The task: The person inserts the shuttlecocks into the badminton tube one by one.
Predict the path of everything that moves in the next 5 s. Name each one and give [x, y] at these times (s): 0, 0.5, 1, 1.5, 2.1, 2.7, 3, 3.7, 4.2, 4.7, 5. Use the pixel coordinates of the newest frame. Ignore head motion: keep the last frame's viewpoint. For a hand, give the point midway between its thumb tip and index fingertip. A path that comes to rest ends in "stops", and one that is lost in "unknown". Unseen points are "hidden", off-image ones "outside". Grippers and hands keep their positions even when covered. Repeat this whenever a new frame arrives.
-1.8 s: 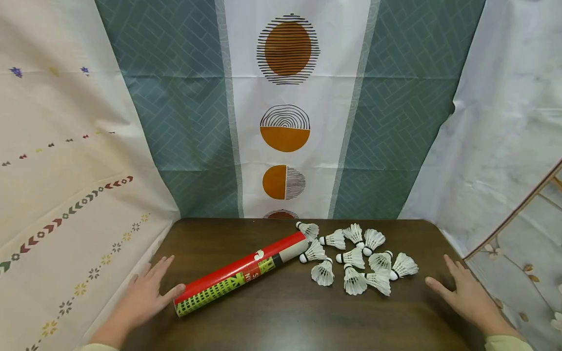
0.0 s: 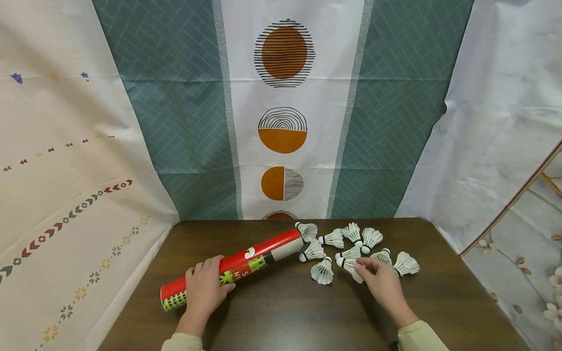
red badminton tube: [233, 270] [247, 269] [252, 271] [251, 272] [242, 270] [243, 269] [243, 270] [243, 271] [242, 272] [245, 275] [249, 275]
white feather shuttlecock: [352, 268] [331, 250] hidden hidden hidden hidden hidden hidden hidden hidden hidden
white feather shuttlecock: [323, 272] [323, 272] [323, 272] [323, 272] [323, 272] [323, 272] [323, 272] [324, 271] [339, 276] [340, 251] [335, 250]
left hand: [227, 274] [236, 275] [240, 277] [239, 278] [232, 275] [232, 275] [232, 275] [232, 277] [232, 277] [235, 280] [238, 281]
right hand: [354, 264] [339, 249] [322, 255] [321, 254] [336, 257] [330, 263] [326, 265] [327, 270] [336, 266] [349, 255] [345, 253]

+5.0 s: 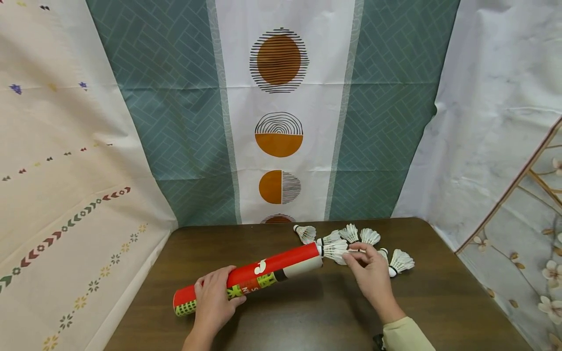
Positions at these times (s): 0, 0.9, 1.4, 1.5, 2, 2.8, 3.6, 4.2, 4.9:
red badminton tube: [249, 279] [254, 280] [253, 280] [253, 280] [252, 281] [259, 287] [259, 287] hidden hidden
white feather shuttlecock: [380, 283] [380, 283] [380, 283] [373, 283] [367, 273] [338, 274] hidden hidden hidden
left hand: [238, 285] [243, 286] [242, 285] [243, 286] [241, 287] [247, 292] [247, 292] unknown
right hand: [343, 253] [328, 258] [374, 269] [374, 274] [369, 272] [334, 270] [326, 264] [365, 249] [376, 253]

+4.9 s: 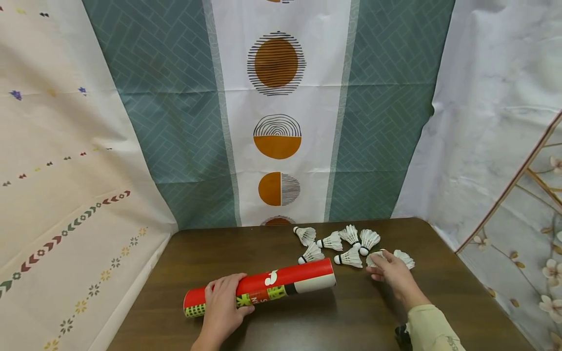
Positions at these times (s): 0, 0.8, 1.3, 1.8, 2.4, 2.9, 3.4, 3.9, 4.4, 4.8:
white feather shuttlecock: [374, 259] [369, 251] [346, 259] [338, 268] hidden hidden hidden hidden hidden hidden
white feather shuttlecock: [404, 259] [404, 259] [404, 259] [404, 259] [404, 259] [404, 259] [397, 262] [380, 265] [340, 266] hidden
right hand: [376, 253] [371, 253] [353, 259] [339, 267] [326, 267] [358, 255] [404, 253] [385, 259] [338, 263] [331, 265]

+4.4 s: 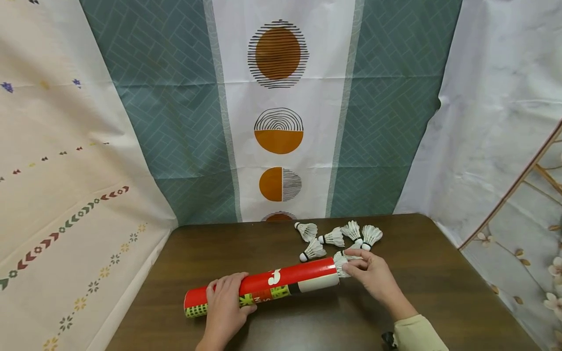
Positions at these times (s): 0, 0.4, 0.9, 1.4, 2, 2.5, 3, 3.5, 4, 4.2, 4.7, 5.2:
white feather shuttlecock: [352, 251] [352, 251] [352, 251] [352, 251] [352, 251] [350, 255] [346, 267] hidden hidden hidden hidden hidden
right hand: [341, 261] [333, 262] [329, 262] [324, 265] [361, 245] [358, 249] [344, 258] [335, 262] [332, 264] [341, 254] [374, 225] [374, 235]

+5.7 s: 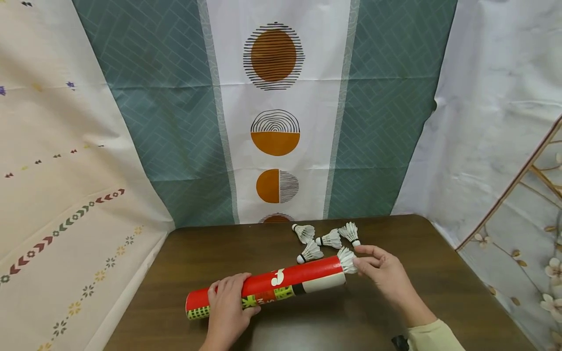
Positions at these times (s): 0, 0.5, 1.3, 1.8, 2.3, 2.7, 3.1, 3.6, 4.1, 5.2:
white feather shuttlecock: [350, 233] [350, 233] [350, 233] [350, 240] [366, 250] [352, 265] hidden hidden hidden hidden
white feather shuttlecock: [330, 239] [330, 239] [330, 239] [330, 239] [330, 239] [330, 239] [330, 239] [330, 239] [330, 239] [358, 265]
right hand: [351, 256] [336, 265] [357, 229] [347, 223] [370, 239] [364, 253] [345, 262] [334, 268] [342, 241] [364, 262]

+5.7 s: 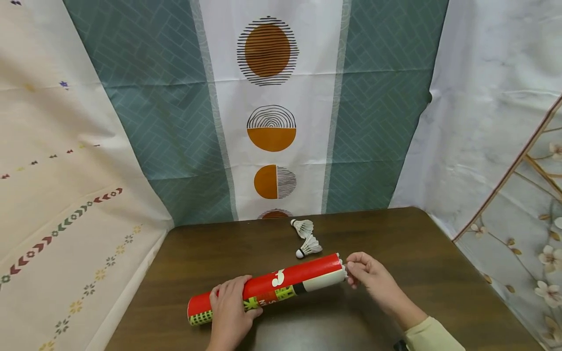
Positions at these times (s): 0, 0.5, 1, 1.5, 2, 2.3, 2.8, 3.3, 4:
white feather shuttlecock: [309, 247] [309, 247] [309, 247] [309, 247] [306, 248] [318, 254] [355, 260] hidden hidden
right hand: [344, 266] [341, 269] [334, 265] [343, 250] [312, 248] [323, 253] [364, 259] [339, 269] [337, 248]

